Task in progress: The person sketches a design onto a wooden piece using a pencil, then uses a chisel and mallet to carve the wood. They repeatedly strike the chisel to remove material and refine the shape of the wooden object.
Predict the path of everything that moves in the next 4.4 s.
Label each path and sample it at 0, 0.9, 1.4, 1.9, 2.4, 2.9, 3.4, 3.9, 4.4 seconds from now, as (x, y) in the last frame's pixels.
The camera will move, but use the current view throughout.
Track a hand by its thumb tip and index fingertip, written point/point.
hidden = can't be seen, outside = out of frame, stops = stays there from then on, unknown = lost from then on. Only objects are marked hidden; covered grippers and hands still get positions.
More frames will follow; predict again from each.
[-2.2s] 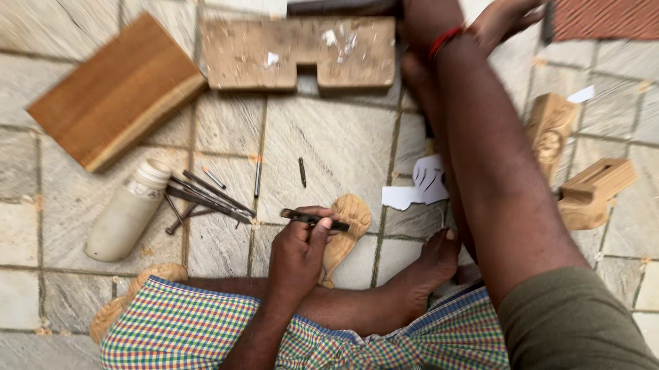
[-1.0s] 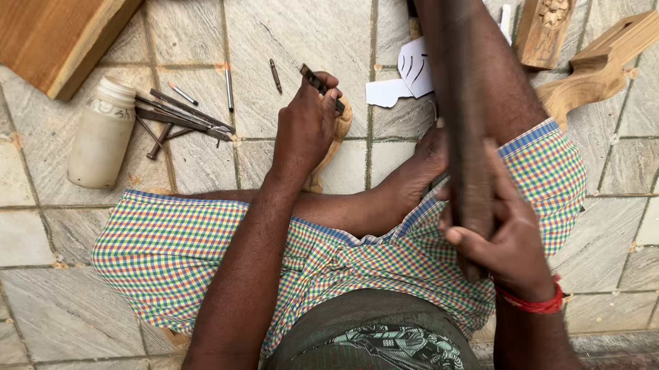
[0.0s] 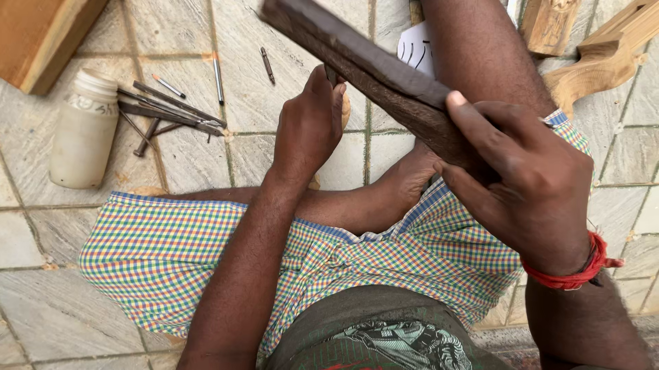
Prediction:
dark wooden mallet stick: (396, 87) (421, 91) (487, 87) (464, 62) (455, 80) (516, 79) (499, 87) (477, 88) (465, 90)
dark flat chisel: (332, 75) (333, 65) (334, 64) (343, 61) (342, 65) (362, 72) (312, 77) (323, 74) (323, 74)
left hand: (343, 88)/(329, 78) (345, 84)/(338, 73) (346, 78)/(342, 65) (350, 83)/(344, 72) (353, 82)/(353, 72) (359, 96)/(357, 84) (329, 83)/(331, 77) (337, 81)/(339, 76) (338, 82)/(340, 75)
right hand: (438, 159)/(450, 95) (451, 163)/(474, 99) (466, 167)/(523, 94) (460, 137)/(489, 62) (483, 153)/(510, 70) (488, 149)/(554, 62) (482, 161)/(530, 96) (462, 172)/(511, 98) (455, 177)/(511, 105)

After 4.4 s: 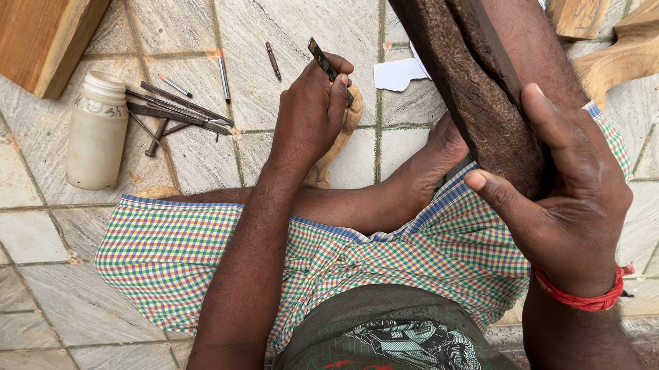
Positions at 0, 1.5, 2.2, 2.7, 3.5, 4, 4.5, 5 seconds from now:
dark wooden mallet stick: (479, 87) outside (444, 54) (284, 51) (234, 16) outside (275, 7) (318, 1)
dark flat chisel: (329, 69) (277, 65) (305, 74) (322, 84) (316, 73) (308, 69) (310, 69) (306, 82)
left hand: (344, 77)/(347, 69) (300, 68)/(306, 58) (317, 72)/(308, 66) (326, 74)/(319, 71) (320, 68)/(317, 64) (322, 71)/(313, 63) (328, 72)/(318, 66) (321, 80)/(314, 74)
right hand: (467, 181)/(529, 105) (613, 136)/(601, 53) (430, 149)/(487, 21) (336, 28)/(284, 4) (353, 13)/outside (379, 5)/outside (364, 9)/outside (410, 32)/outside

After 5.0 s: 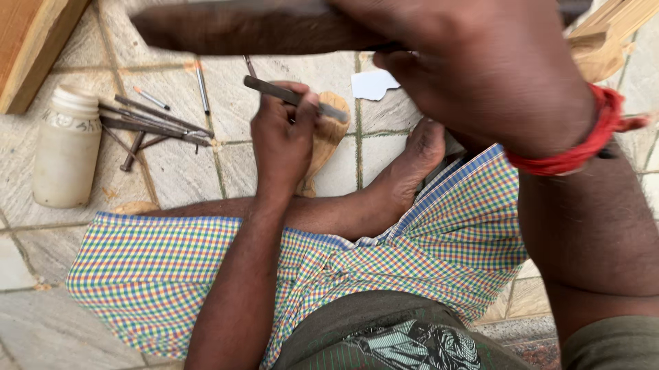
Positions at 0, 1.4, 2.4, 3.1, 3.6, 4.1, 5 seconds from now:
dark wooden mallet stick: (309, 27) (449, 113) (377, 72) (416, 80) (443, 68) (462, 84) (420, 76)
dark flat chisel: (295, 99) (295, 91) (301, 89) (303, 92) (288, 82) (307, 80) (322, 72)
left hand: (310, 96)/(303, 91) (311, 90)/(297, 76) (311, 88)/(293, 82) (315, 92)/(299, 88) (308, 88)/(296, 67) (324, 96)/(319, 79) (331, 95)/(325, 85)
right hand: (396, 49)/(356, 3) (444, 144)/(453, 90) (447, 101)/(416, 62) (438, 93)/(400, 50) (459, 113)/(475, 50) (453, 124)/(492, 66) (454, 119)/(449, 75)

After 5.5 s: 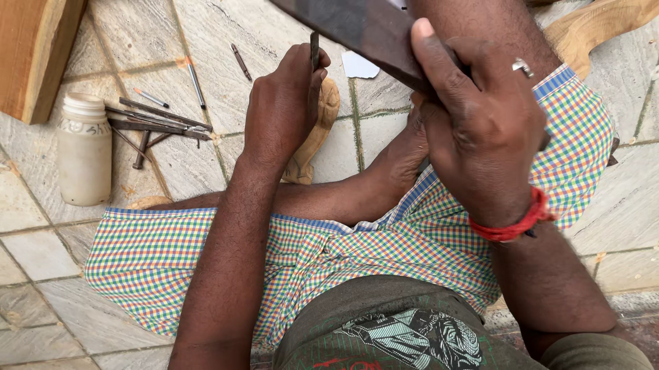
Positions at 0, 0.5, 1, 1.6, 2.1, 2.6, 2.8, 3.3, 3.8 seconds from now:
dark wooden mallet stick: (386, 39) (425, 59) (433, 76) (468, 61) (482, 73) (454, 81) (457, 78) (471, 79) (461, 77)
dark flat chisel: (314, 53) outside (260, 43) (384, 20) (401, 41) (399, 34) (393, 2) (393, 14) (304, 26)
left hand: (324, 72)/(318, 61) (302, 34)/(298, 24) (276, 74)/(272, 61) (355, 52)/(363, 33) (364, 61)/(377, 43) (353, 66)/(366, 46) (364, 32)/(361, 24) (359, 52)/(362, 27) (314, 14)/(312, 5)
right hand: (431, 92)/(412, 41) (423, 104)/(443, 39) (413, 106)/(420, 85) (444, 115)/(445, 79) (451, 104)/(464, 68) (425, 116)/(431, 84) (436, 117)/(443, 76) (441, 106)/(458, 65) (438, 108)/(445, 73)

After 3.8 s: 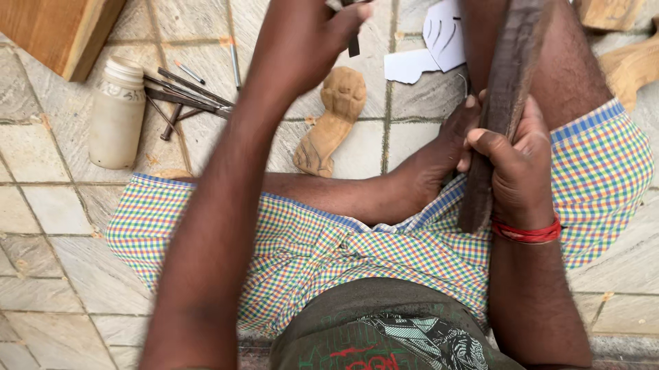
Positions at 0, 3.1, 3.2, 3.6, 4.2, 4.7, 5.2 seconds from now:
dark wooden mallet stick: (502, 103) (396, 12) (428, 10) outside outside stops
dark flat chisel: (350, 29) (320, 40) (313, 38) (277, 72) (359, 114) (419, 55) (398, 43)
long flat steel chisel: (195, 87) (195, 87) (195, 87) (195, 87) (195, 87) (202, 83) (208, 79)
left hand: (364, 19)/(362, 9) (346, 55)/(337, 40) (340, 56)/(331, 41) (301, 75)/(290, 58) (369, 109)/(375, 85) (213, 80)/(207, 77) (196, 85)/(194, 83)
right hand: (474, 130)/(485, 96) (430, 37)/(444, 21) (431, 49)/(451, 23) (410, 37)/outside (396, 94)/(379, 88) (420, 90)/(430, 69) (410, 68)/(420, 56)

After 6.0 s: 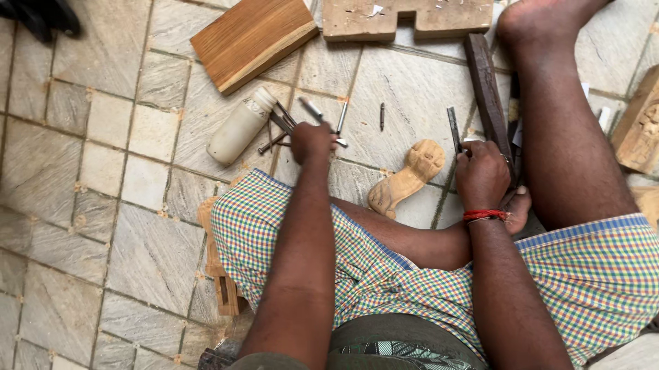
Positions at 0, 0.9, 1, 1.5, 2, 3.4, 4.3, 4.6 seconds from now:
dark flat chisel: (455, 136) (466, 144) stops
carved wooden paw-shaped leg: (406, 179) (406, 179) (406, 179) (417, 179) (419, 181) (411, 178) (408, 172) (410, 180)
thin steel carving gouge: (329, 139) (444, 209) (457, 200) (441, 176) (448, 167) (430, 151) (421, 153) (441, 154)
long flat steel chisel: (316, 115) (349, 125) stops
left hand: (327, 126)/(326, 133) (430, 211)/(430, 210) (433, 201)/(440, 191) (433, 191)/(423, 135) (423, 189)/(401, 139) (419, 193)/(400, 145) (415, 194)/(418, 155) (424, 197)/(402, 150)
right hand: (460, 155)/(464, 146) (453, 229)/(444, 208) (457, 215)/(455, 189) (443, 201)/(448, 180) (447, 179)/(451, 172) (436, 172)/(435, 166) (430, 171)/(431, 170) (434, 162)/(435, 153)

